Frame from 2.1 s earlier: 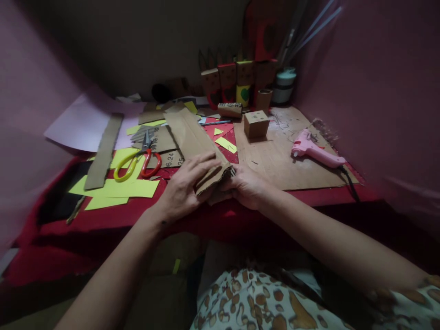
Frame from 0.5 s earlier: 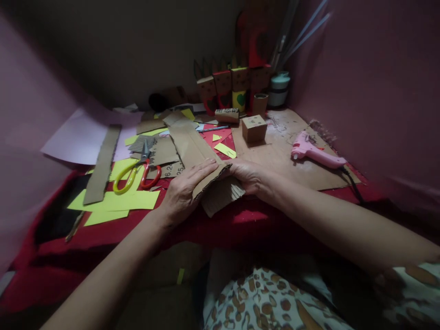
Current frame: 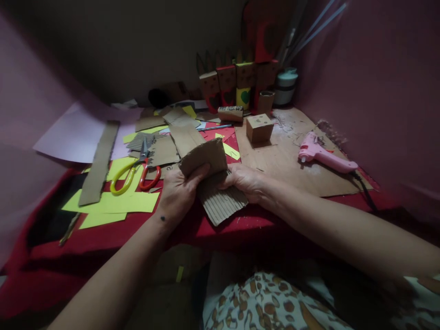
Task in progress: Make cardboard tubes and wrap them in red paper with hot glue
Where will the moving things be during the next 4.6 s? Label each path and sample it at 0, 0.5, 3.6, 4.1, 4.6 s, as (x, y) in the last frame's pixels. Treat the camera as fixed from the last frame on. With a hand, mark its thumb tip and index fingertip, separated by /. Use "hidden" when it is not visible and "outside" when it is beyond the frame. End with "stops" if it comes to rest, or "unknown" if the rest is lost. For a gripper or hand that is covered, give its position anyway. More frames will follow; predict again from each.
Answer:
corrugated cardboard strip: (212, 188) (208, 179) (249, 224) (222, 195) (270, 254)
smooth brown cardboard liner strip: (198, 154) hidden (214, 207) (137, 156) (221, 213)
right hand: (218, 190)/(214, 177) (217, 191)/(212, 176) (221, 182)/(206, 166) (221, 185)/(205, 169) (216, 168)/(206, 153)

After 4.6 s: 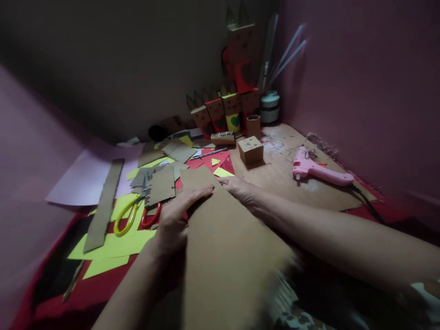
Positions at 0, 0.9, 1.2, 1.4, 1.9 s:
corrugated cardboard strip: (278, 293) (227, 236) (225, 239) (226, 245) (228, 245)
smooth brown cardboard liner strip: (223, 247) (114, 145) (108, 141) (121, 140) (161, 121)
left hand: (206, 212)/(210, 191) (189, 186)/(188, 185) (185, 183)/(184, 183) (196, 191)/(195, 188) (203, 192)/(202, 193)
right hand: (213, 200)/(202, 185) (218, 208)/(197, 183) (216, 209)/(197, 189) (208, 203)/(197, 190) (214, 209)/(200, 196)

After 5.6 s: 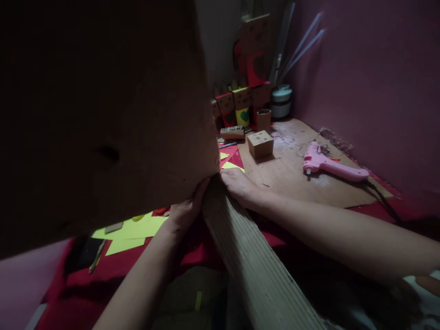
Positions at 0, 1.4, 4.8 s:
corrugated cardboard strip: (244, 247) (244, 250) (242, 238)
smooth brown cardboard liner strip: (124, 128) (124, 123) (76, 115)
left hand: (205, 181)/(206, 174) (207, 182)/(205, 176) (188, 164)/(189, 158)
right hand: (214, 178)/(218, 187) (220, 176)/(224, 183) (211, 185)/(206, 179)

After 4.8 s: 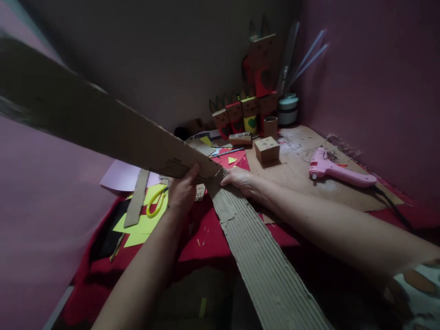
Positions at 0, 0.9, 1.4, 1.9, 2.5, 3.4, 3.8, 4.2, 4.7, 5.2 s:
corrugated cardboard strip: (247, 238) (239, 228) (237, 227) (238, 152) (256, 129) (246, 122) (241, 128) (246, 120) (247, 120) (243, 128)
smooth brown cardboard liner strip: (113, 124) (152, 151) (153, 158) stops
scissors with red and yellow handles: (161, 195) (161, 195) (161, 195) (161, 195) (161, 195) (164, 195) (155, 192) (163, 194) (174, 197) (189, 202)
left hand: (199, 166)/(200, 161) (193, 154)/(185, 149) (220, 169)/(213, 170) (177, 152)/(174, 154) (207, 163)/(205, 161) (171, 192)/(164, 190) (156, 201)/(146, 194) unknown
right hand: (219, 187)/(214, 181) (220, 187)/(215, 186) (216, 175)/(215, 178) (228, 163)/(222, 165) (225, 163)/(223, 158) (222, 169)/(221, 158) (223, 168)/(228, 157) (224, 169)/(220, 153) (224, 169)/(221, 161) (222, 172)/(220, 162)

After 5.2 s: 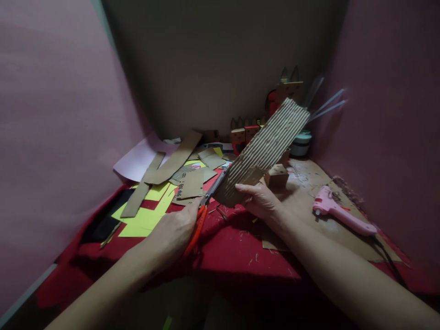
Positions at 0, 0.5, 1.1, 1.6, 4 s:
corrugated cardboard strip: (264, 152) (262, 152) (264, 152) (262, 155) (252, 144)
scissors with red and yellow handles: (203, 207) (191, 198) (204, 205) (204, 205) hidden
left hand: (200, 228)/(209, 200) (198, 212)/(203, 200) (201, 215)/(209, 201) (200, 216)/(208, 203) unknown
right hand: (236, 186)/(235, 177) (236, 184)/(236, 173) (236, 186)/(237, 171) (234, 187)/(238, 177) (282, 151)/(292, 153)

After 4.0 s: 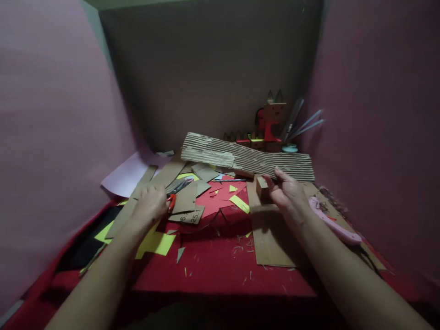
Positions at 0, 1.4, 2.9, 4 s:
corrugated cardboard strip: (244, 159) (226, 184) (219, 184) (221, 181)
right hand: (272, 165)/(281, 167) (242, 224)/(234, 212) (228, 232)/(222, 216) (230, 230)/(229, 228)

